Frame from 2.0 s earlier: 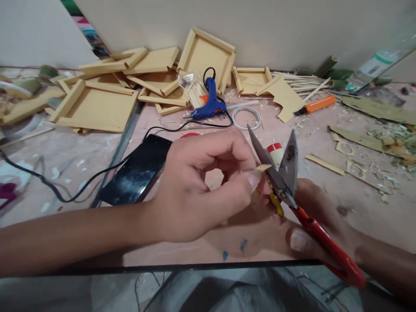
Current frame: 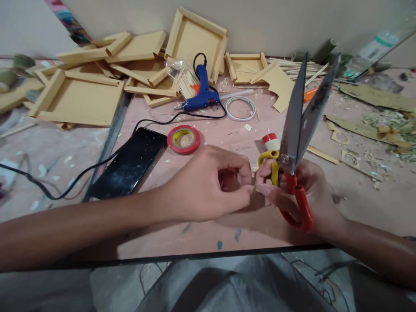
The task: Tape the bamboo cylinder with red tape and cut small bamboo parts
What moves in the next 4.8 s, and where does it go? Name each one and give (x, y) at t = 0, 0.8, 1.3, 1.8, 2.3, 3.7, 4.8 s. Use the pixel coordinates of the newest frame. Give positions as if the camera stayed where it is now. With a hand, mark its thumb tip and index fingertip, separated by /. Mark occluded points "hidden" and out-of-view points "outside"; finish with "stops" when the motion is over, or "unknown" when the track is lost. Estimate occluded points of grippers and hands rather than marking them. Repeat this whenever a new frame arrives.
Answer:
scissors with red and yellow handles: (274, 177) (272, 177) (269, 179) (268, 179) (266, 179) stops
small bamboo sliver: (254, 185) (253, 155) (254, 154) (253, 154) (253, 153) (251, 150) (250, 154)
left hand: (246, 191)/(245, 198) (257, 157)/(246, 165) (259, 164)/(245, 169) (252, 157)/(246, 168) (246, 153)/(248, 168) (252, 154)/(251, 166) (248, 158)/(245, 166)

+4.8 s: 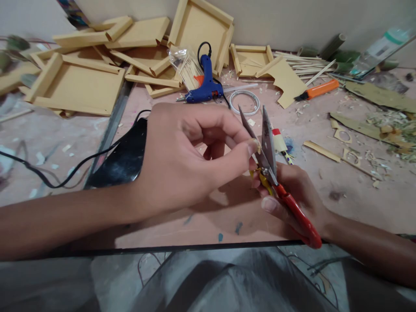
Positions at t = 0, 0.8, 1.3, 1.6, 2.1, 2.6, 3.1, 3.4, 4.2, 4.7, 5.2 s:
scissors with red and yellow handles: (269, 174) (267, 173) (267, 170) (293, 147) (305, 144) (295, 152) (275, 165) (270, 173) (266, 174) stops
small bamboo sliver: (257, 146) (255, 144) (255, 144) (263, 159) (258, 177) (257, 176) (252, 152) (255, 148) (255, 153) stops
left hand: (255, 150)/(253, 157) (251, 144)/(255, 158) (255, 145)/(253, 156) (271, 159)/(262, 171) (266, 183)/(256, 192) (266, 187)/(258, 202) (259, 152)/(254, 176) (254, 148)/(252, 178) (261, 158)/(249, 187) (254, 154)/(243, 190) (254, 153)/(246, 186)
right hand: (253, 211)/(261, 196) (248, 210)/(259, 197) (247, 206)/(271, 200) (257, 178)/(269, 183) (255, 176)/(270, 170) (250, 182)/(265, 173) (257, 201)/(268, 193) (254, 208)/(260, 197) (251, 212)/(260, 199) (248, 211)/(268, 201) (246, 210)/(273, 202)

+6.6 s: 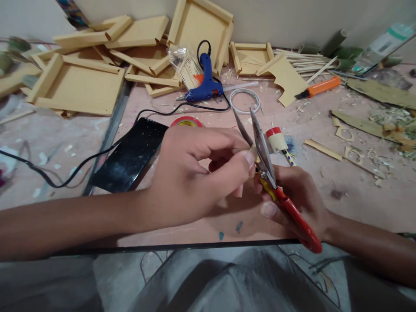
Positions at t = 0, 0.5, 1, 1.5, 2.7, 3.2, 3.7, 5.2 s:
scissors with red and yellow handles: (267, 175) (267, 175) (270, 168) hidden (276, 119) (268, 141) (263, 148) (290, 89)
small bamboo sliver: (255, 153) (254, 153) (258, 151) hidden (252, 151) (246, 128) (238, 127) hidden
left hand: (271, 160)/(246, 186) (264, 159)/(245, 187) (272, 161)/(252, 184) (240, 181)/(229, 183) (255, 153)/(247, 171) (243, 127)/(251, 148) (241, 129)/(251, 148) (249, 171)/(237, 182)

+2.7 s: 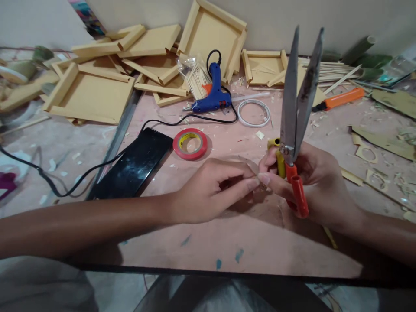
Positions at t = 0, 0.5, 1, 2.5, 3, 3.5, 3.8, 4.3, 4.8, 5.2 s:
scissors with red and yellow handles: (289, 154) (277, 177) (270, 181) (313, 108) (297, 114) (297, 116) (295, 117) (291, 116) (292, 116) (299, 109)
small bamboo sliver: (259, 178) (253, 161) (243, 159) hidden hidden hidden hidden hidden hidden hidden
left hand: (261, 182)/(252, 200) (249, 161)/(258, 185) (246, 162)/(257, 187) (254, 197)/(240, 207) (245, 198)/(238, 188) (246, 187)/(234, 186) (241, 170)/(234, 176) (235, 173)/(238, 171) (239, 170)/(242, 169) (238, 168)/(241, 172)
right hand: (251, 184)/(273, 172) (271, 225)/(276, 213) (271, 225)/(269, 213) (280, 137)/(308, 147) (283, 131)/(305, 126) (284, 132)/(308, 127) (287, 131)/(306, 126) (290, 130)/(303, 125) (293, 130)/(304, 126) (300, 123)/(311, 118)

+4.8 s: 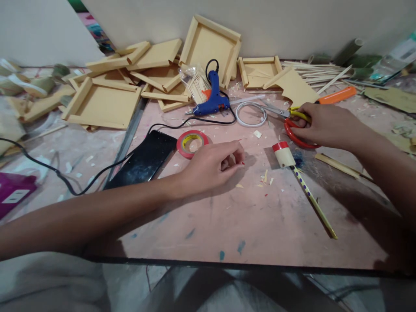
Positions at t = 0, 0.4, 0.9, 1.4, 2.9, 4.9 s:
scissors with red and yellow handles: (286, 114) (292, 108) (295, 118) stops
white tape roll: (251, 114) (251, 114) (251, 114) (251, 110) (231, 141) (236, 154)
left hand: (238, 166)/(241, 165) (238, 165)/(241, 168) (241, 168)/(240, 172) (241, 172)/(236, 173) (247, 167)/(243, 171) (258, 191)/(248, 187)
right hand: (290, 128)/(300, 124) (296, 121)/(306, 116) (282, 127)/(273, 120) (264, 117)/(264, 120) (251, 156)/(247, 166) (256, 171)/(249, 175)

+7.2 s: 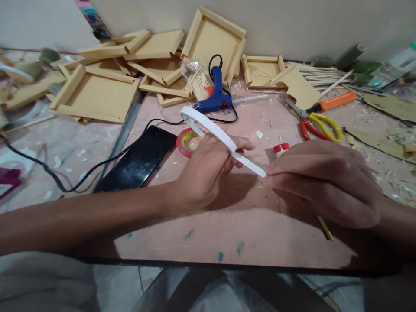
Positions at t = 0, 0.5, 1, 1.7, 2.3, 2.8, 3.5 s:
white tape roll: (209, 129) (208, 133) (208, 137) (209, 144) (216, 137) (217, 136) (227, 140)

